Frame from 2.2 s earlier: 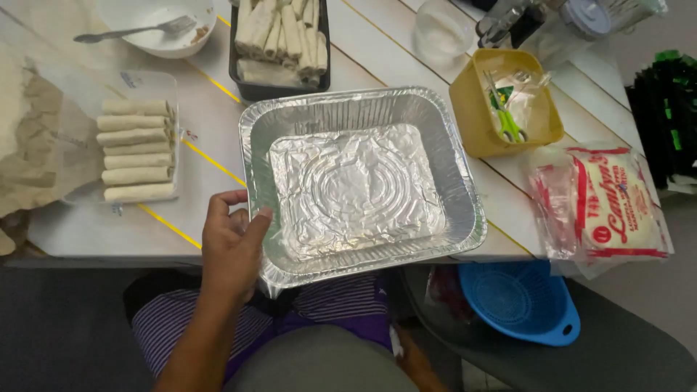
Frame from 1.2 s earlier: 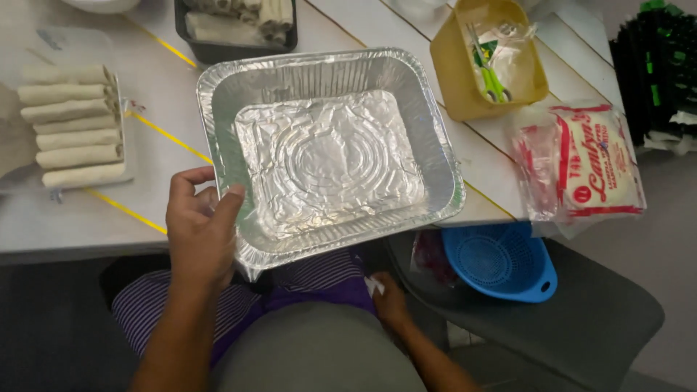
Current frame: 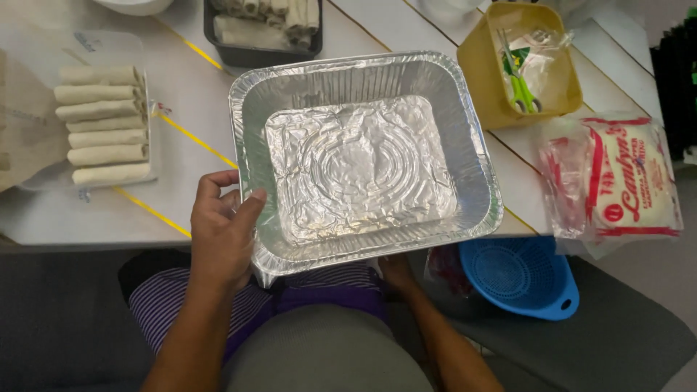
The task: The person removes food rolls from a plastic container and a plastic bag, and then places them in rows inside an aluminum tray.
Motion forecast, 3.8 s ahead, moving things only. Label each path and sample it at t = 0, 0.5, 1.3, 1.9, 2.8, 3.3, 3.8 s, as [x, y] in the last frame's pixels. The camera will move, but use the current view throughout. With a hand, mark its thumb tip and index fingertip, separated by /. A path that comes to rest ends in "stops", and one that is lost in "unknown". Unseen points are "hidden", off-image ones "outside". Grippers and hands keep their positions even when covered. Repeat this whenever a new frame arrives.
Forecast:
aluminum foil tray: [364, 163] [372, 160] [369, 168] [372, 172] [364, 174] [330, 192] [303, 232]
clear plastic bag: [262, 278] [261, 275] [263, 282] [267, 280] [260, 285] [211, 305] [147, 356]
crumpled white tissue: [375, 267] [378, 273] [383, 284] [387, 293] [411, 302] [398, 310] hidden
left hand: [253, 195]/[240, 180] [256, 193]/[244, 179] [261, 196]/[246, 185] [266, 195]/[251, 185] [261, 196]/[245, 186] [217, 214]/[195, 196] [175, 252]/[157, 233]
right hand: [387, 236]/[390, 228] [384, 244]/[381, 235] [385, 274]/[376, 267] [375, 278]/[370, 280] [403, 291]/[403, 293] [391, 297]/[379, 287] [388, 290]/[383, 278]

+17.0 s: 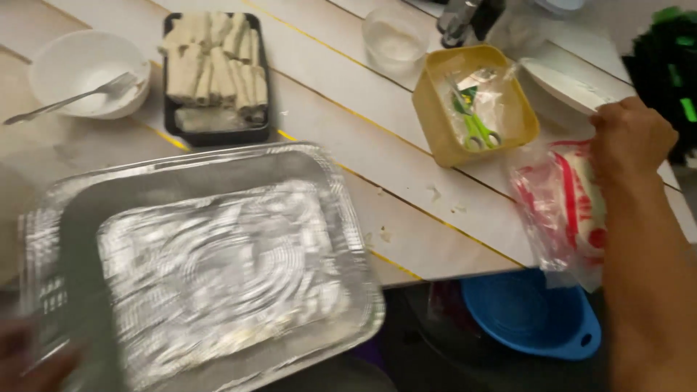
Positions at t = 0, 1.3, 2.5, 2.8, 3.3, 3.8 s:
clear plastic bag: hidden [101, 341] [180, 365] [213, 336] [213, 310] [173, 310]
white plate with leaf pattern: [572, 89] [556, 105] stops
right hand: [609, 133]/[598, 124] [544, 192]/[572, 132] [206, 338]/[202, 331] [243, 301]/[239, 299] [282, 276]/[267, 266] [252, 271]/[238, 267]

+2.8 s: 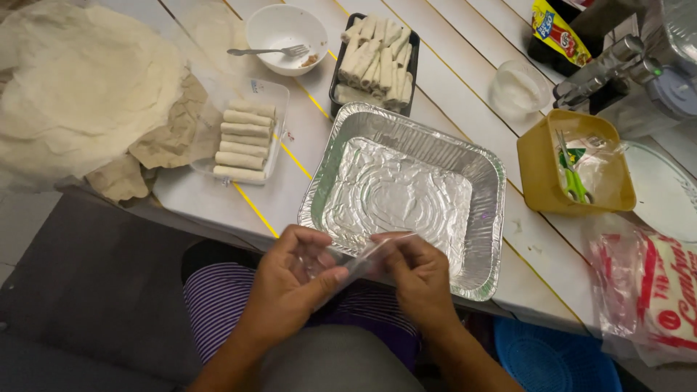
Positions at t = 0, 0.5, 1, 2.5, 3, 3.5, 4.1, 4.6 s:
clear plastic bag: [351, 265] [348, 246] [324, 233] [322, 236] [333, 239] [342, 239] [350, 236] [346, 233]
left hand: [344, 275]/[328, 246] [295, 212]/[279, 217] [262, 204]/[252, 212] [260, 217]/[263, 214] [268, 213]/[266, 235] [273, 208]/[272, 250] [288, 228]/[282, 211] [292, 229]/[285, 225]
right hand: [383, 246]/[373, 245] [403, 242]/[394, 230] [393, 226]/[374, 221] [397, 230]/[386, 232] [403, 224]/[399, 232] [418, 211]/[417, 245] [419, 209]/[422, 241] [409, 221]/[409, 219]

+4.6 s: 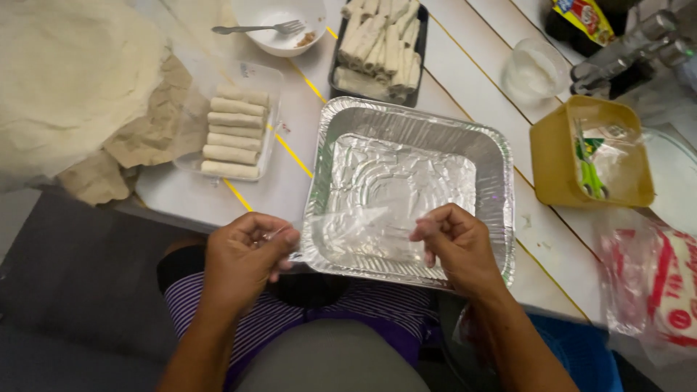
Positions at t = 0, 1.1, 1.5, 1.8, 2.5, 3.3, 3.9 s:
clear plastic bag: [353, 237] [341, 228] [341, 233] [337, 229] [339, 228] [337, 227] [269, 264]
left hand: [295, 234]/[287, 229] [264, 214]/[273, 226] [258, 211]/[265, 222] [261, 214]/[267, 226] [258, 214]/[265, 212] [267, 225]/[260, 209] [382, 251]/[385, 213]
right hand: [421, 225]/[421, 222] [416, 219]/[413, 212] [430, 200]/[424, 226] [407, 221]/[399, 220] [412, 212]/[408, 225] [411, 217]/[416, 220] [388, 242]/[375, 243]

